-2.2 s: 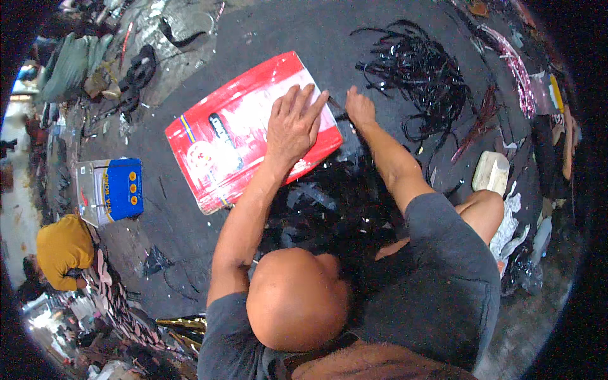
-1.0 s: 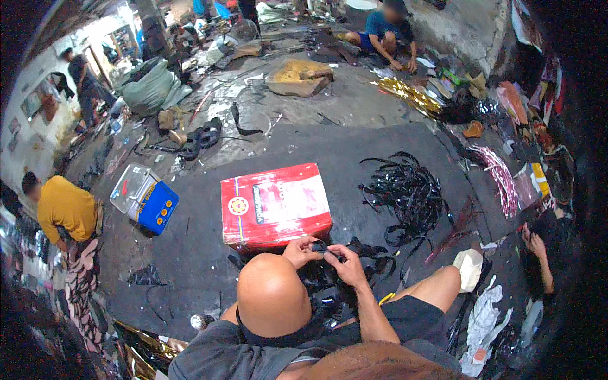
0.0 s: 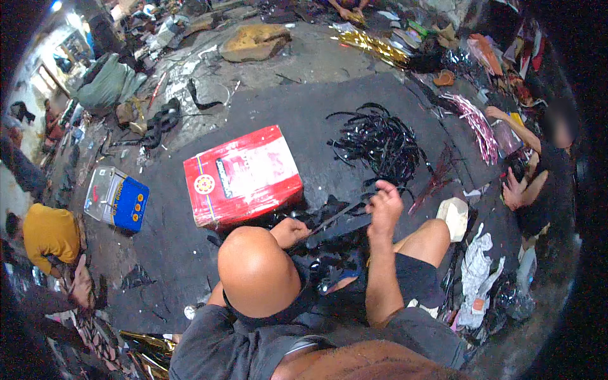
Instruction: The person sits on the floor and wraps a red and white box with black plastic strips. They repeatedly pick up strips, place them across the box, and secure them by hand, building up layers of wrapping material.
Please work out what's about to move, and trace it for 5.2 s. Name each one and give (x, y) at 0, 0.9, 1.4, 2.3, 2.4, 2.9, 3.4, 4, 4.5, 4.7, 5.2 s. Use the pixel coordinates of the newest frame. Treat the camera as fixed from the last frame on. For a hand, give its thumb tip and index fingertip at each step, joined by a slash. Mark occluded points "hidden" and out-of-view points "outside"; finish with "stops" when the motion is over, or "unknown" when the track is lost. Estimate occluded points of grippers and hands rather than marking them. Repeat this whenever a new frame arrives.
black plastic strip: (334, 218) (312, 218) (303, 225) (233, 200) (231, 198) (235, 202) (216, 198) (231, 188) stops
left hand: (308, 234)/(304, 237) (290, 214)/(291, 206) (290, 223)/(292, 215) (147, 213)/(147, 217) (148, 213)/(149, 217) (155, 220)/(157, 223) (155, 215)/(157, 216) (282, 166)/(278, 154) (283, 168)/(281, 162) stops
right hand: (373, 199)/(377, 184) (316, 227)/(323, 217) (306, 236)/(311, 222) (319, 181)/(320, 183) (316, 177)/(317, 180) (304, 178)/(306, 176) (298, 164)/(301, 164) (284, 161)/(285, 154) (289, 165)/(289, 159) (291, 164)/(289, 157) (288, 160)/(290, 155)

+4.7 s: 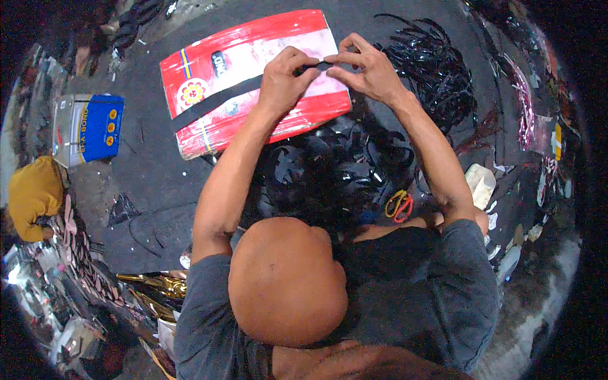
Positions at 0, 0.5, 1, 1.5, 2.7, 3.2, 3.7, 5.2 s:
black plastic strip: (237, 89) (236, 91) (243, 87) (246, 83) (270, 69) (270, 68) (271, 70) (355, 80)
left hand: (317, 72)/(316, 63) (315, 68)/(313, 65) (327, 63)/(325, 59) (332, 60)/(331, 59) (334, 62)/(331, 61) (327, 62)/(325, 60) (332, 64)/(331, 60) (320, 79)/(332, 64)
right hand: (333, 72)/(331, 61) (328, 64)/(332, 58) (330, 57)/(338, 61) (345, 48)/(340, 57) (368, 70)/(372, 71) (334, 31)/(335, 36) (337, 38)/(332, 46) (369, 72)/(373, 73)

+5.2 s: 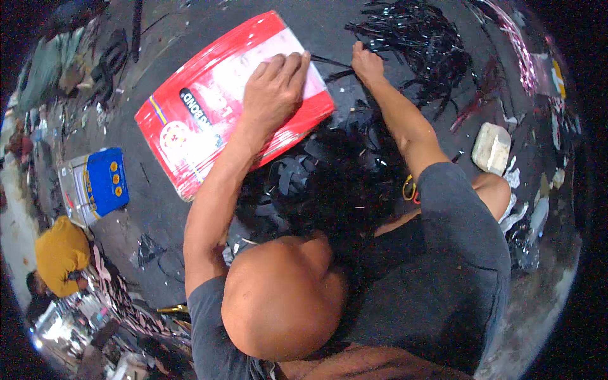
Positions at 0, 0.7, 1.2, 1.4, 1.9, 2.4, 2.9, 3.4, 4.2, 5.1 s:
black plastic strip: hidden (335, 162) (352, 156) (395, 80) (299, 155) (212, 115) (217, 104) stops
left hand: (298, 77)/(306, 58) (338, 162)/(338, 156) (337, 170)/(328, 169) (320, 156)/(313, 148) (259, 184)/(248, 159) (130, 167)/(123, 166) (289, 74)/(281, 57) (281, 78)/(279, 53) (298, 70)/(292, 61) (297, 72)/(293, 64)
right hand: (355, 50)/(359, 50) (375, 81)/(368, 85) (412, 141)/(403, 141) (477, 114)/(468, 117) (357, 149)/(354, 131) (295, 64)/(294, 56) (297, 64)/(296, 52) (295, 65)/(294, 52) (308, 66)/(304, 54) (311, 64)/(306, 54)

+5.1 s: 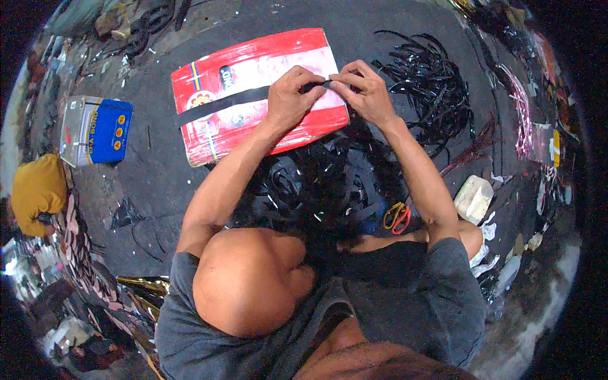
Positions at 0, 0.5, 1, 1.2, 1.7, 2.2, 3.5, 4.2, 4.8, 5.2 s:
black plastic strip: (243, 97) (244, 95) (249, 94) (252, 93) (257, 90) (272, 83) (348, 93) hidden hidden hidden
black plastic strip: hidden hidden hidden hidden hidden hidden hidden hidden (397, 184) (421, 136)
left hand: (321, 89)/(320, 81) (321, 82)/(317, 80) (332, 76)/(330, 74) (336, 74)/(335, 73) (331, 76)/(331, 73) (333, 77)/(331, 76) (328, 85)/(335, 76) (330, 199)/(333, 187) (365, 199)/(388, 135) (340, 173)/(350, 172)
right hand: (335, 85)/(334, 76) (332, 78)/(335, 73) (341, 68)/(340, 76) (353, 63)/(343, 73) (337, 53)/(341, 61) (369, 86)/(375, 89) (357, 81)/(363, 84) (477, 97)/(479, 101) (394, 198)/(395, 184) (520, 117)/(508, 120)

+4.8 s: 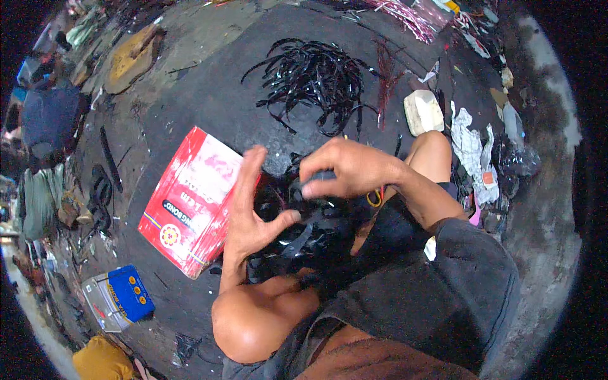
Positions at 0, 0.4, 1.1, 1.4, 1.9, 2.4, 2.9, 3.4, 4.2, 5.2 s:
black plastic strip: (302, 188) (274, 148) (296, 188) (301, 195) (308, 172) (231, 210) (187, 211) (182, 214) (182, 215) (190, 213)
left hand: (293, 217)/(267, 165) (268, 215)/(277, 207) (307, 215)/(291, 174) (300, 209)/(291, 188) (307, 236)/(298, 212) (230, 266)/(233, 263) (142, 268)/(132, 264) (217, 168)/(211, 164) (216, 168)/(213, 167) (219, 162)/(216, 162)
right hand: (305, 200)/(304, 188) (306, 49)/(303, 63) (309, 191)/(310, 187) (305, 181)/(310, 178) (328, 128)/(331, 127) (245, 147)/(253, 142) (211, 165)/(205, 155) (221, 163)/(213, 153) (224, 164)/(217, 158) (218, 145)/(227, 140)

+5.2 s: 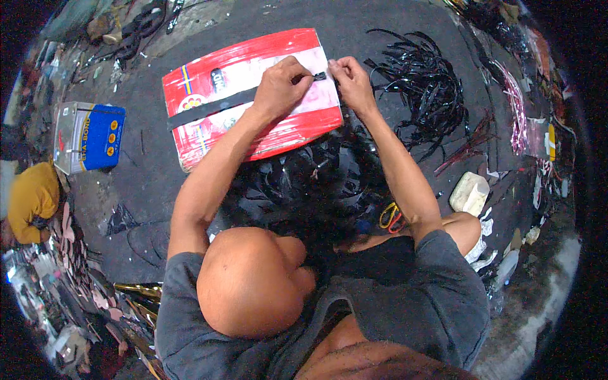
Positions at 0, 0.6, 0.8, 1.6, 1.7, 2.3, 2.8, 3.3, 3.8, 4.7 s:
black plastic strip: (237, 99) (238, 105) (239, 105) (264, 90) (267, 91) (269, 87) (341, 89) (354, 94) (362, 92) hidden
left hand: (311, 79)/(307, 76) (324, 75)/(319, 77) (323, 78)/(322, 77) (324, 80)/(323, 78) (323, 79)/(322, 78) (322, 81)/(321, 80) (326, 81)/(326, 79) (325, 79)/(321, 77) (321, 86)/(331, 77) (324, 84)/(336, 75)
right hand: (324, 64)/(333, 68) (339, 65)/(336, 70) (323, 56)/(333, 65) (352, 86)/(356, 92) (359, 90)/(363, 95) (334, 64)/(334, 74) (360, 87)/(363, 94) (373, 88)/(376, 93) (380, 85)/(386, 91) (380, 114)/(383, 107)

